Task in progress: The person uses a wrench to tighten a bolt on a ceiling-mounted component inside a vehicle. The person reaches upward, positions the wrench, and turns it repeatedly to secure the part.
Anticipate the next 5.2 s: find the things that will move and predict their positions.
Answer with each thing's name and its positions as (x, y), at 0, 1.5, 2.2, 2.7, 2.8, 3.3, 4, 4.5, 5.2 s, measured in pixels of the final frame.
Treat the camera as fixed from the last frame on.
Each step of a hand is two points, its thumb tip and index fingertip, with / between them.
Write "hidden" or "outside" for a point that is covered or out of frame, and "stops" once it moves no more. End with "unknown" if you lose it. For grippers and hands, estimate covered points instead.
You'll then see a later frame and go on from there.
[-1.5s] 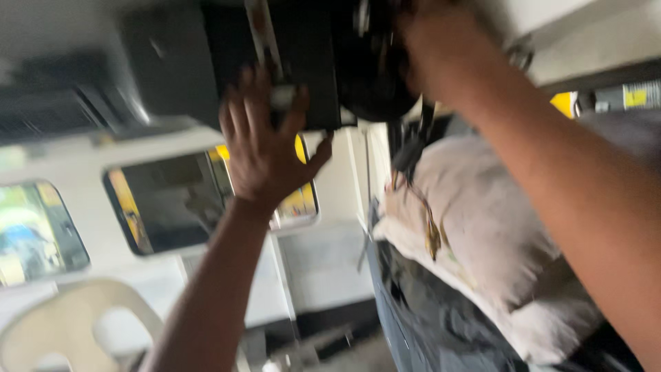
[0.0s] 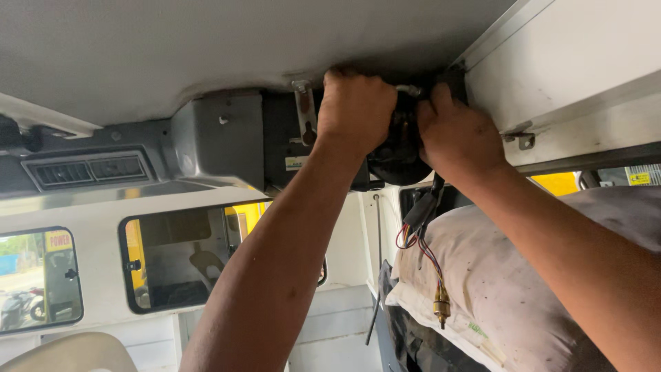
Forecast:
right hand: (428, 141)/(432, 119) (432, 133)/(425, 111) (428, 135)/(420, 112) (431, 133)/(423, 111) (428, 126)/(422, 107) (427, 132)/(419, 101) (431, 142)/(420, 115) (430, 136)/(423, 102) (431, 134)/(412, 106)

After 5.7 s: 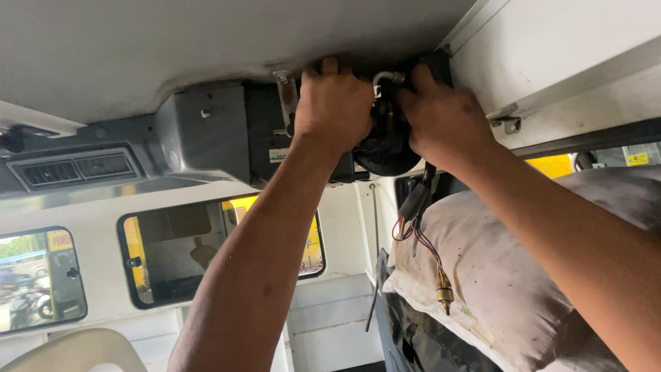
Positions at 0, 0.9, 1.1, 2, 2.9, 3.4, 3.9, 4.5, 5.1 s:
left hand: (360, 116)/(348, 102) (361, 114)/(352, 100) (364, 115)/(380, 65) (368, 105)/(410, 51) (367, 104)/(404, 60) (364, 104)/(401, 60) (364, 106)/(399, 62) (366, 105)/(403, 63) (363, 106)/(403, 67)

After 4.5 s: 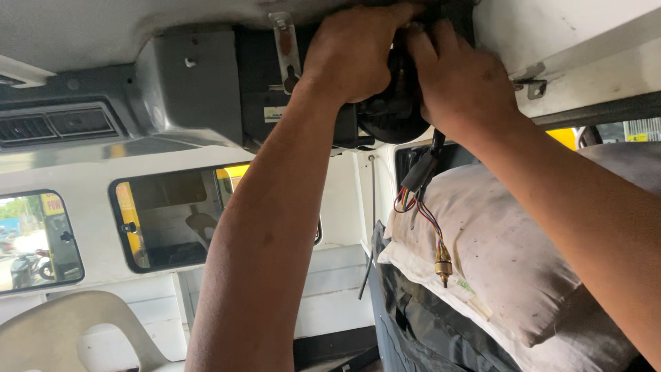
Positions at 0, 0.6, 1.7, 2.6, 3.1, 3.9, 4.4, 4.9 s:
left hand: (373, 58)/(417, 6) (369, 60)/(417, 12) (376, 58)/(411, 14) (380, 57)/(393, 31) (382, 55)/(416, 6) (379, 55)/(420, 1) (389, 57)/(425, 2) (399, 60)/(422, 6)
right hand: (428, 82)/(412, 42) (425, 81)/(421, 55) (424, 85)/(419, 59) (432, 86)/(426, 61) (444, 63)/(449, 59) (453, 35)/(444, 58) (439, 35)/(438, 38) (426, 37)/(425, 52)

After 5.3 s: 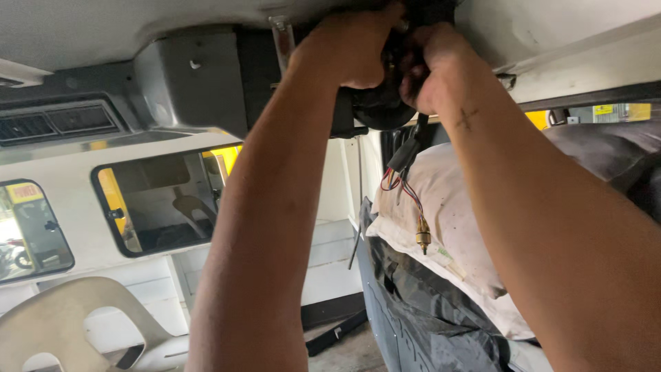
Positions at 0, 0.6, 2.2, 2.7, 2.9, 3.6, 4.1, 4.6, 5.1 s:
large silver combination wrench: hidden hidden hidden hidden hidden outside outside outside (343, 366)
left hand: (373, 64)/(400, 15) (382, 51)/(402, 1) unknown
right hand: (416, 36)/(415, 43) (406, 33)/(412, 44) (417, 25)/(416, 49) (333, 202)/(318, 204) (314, 222)/(300, 226) outside outside outside outside

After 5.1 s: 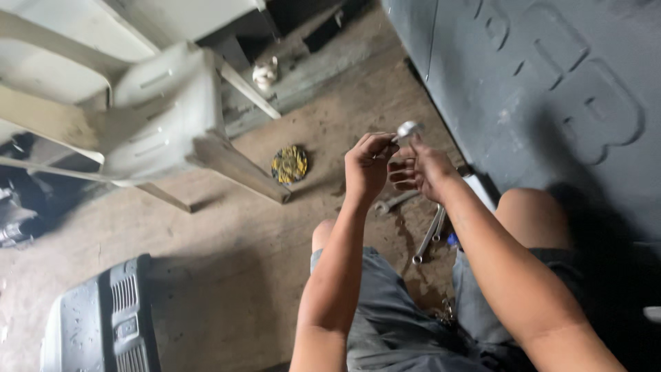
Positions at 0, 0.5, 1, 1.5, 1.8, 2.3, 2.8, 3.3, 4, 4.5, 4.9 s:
large silver combination wrench: (397, 138) outside hidden hidden hidden hidden hidden hidden hidden hidden hidden
left hand: (392, 149)/(392, 140) (498, 89)/(546, 28) unknown
right hand: (414, 140)/(397, 158) (469, 106)/(485, 26) unknown

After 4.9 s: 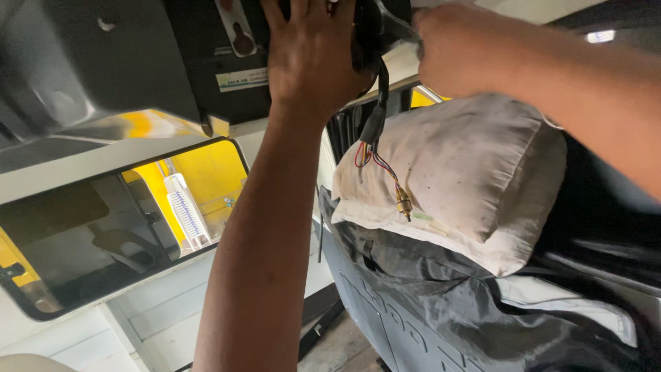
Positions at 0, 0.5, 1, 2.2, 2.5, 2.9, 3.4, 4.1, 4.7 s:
large silver combination wrench: (416, 39) (405, 50) (401, 41) hidden hidden (420, 25) (385, 73) (376, 75) hidden
left hand: (366, 61)/outside (358, 69)/(338, 2) (339, 100)/(331, 14) (290, 86)/(299, 30) (292, 93)/(300, 36) (294, 93)/(300, 33) (299, 96)/(303, 35) (290, 92)/(295, 30) (305, 98)/(305, 37)
right hand: (426, 51)/(431, 42) (423, 71)/(416, 45) (418, 63)/(414, 41) (417, 61)/(429, 51) (440, 34)/(451, 23) (440, 53)/(444, 41) (378, 90)/(387, 49) (364, 81)/(380, 64) unknown

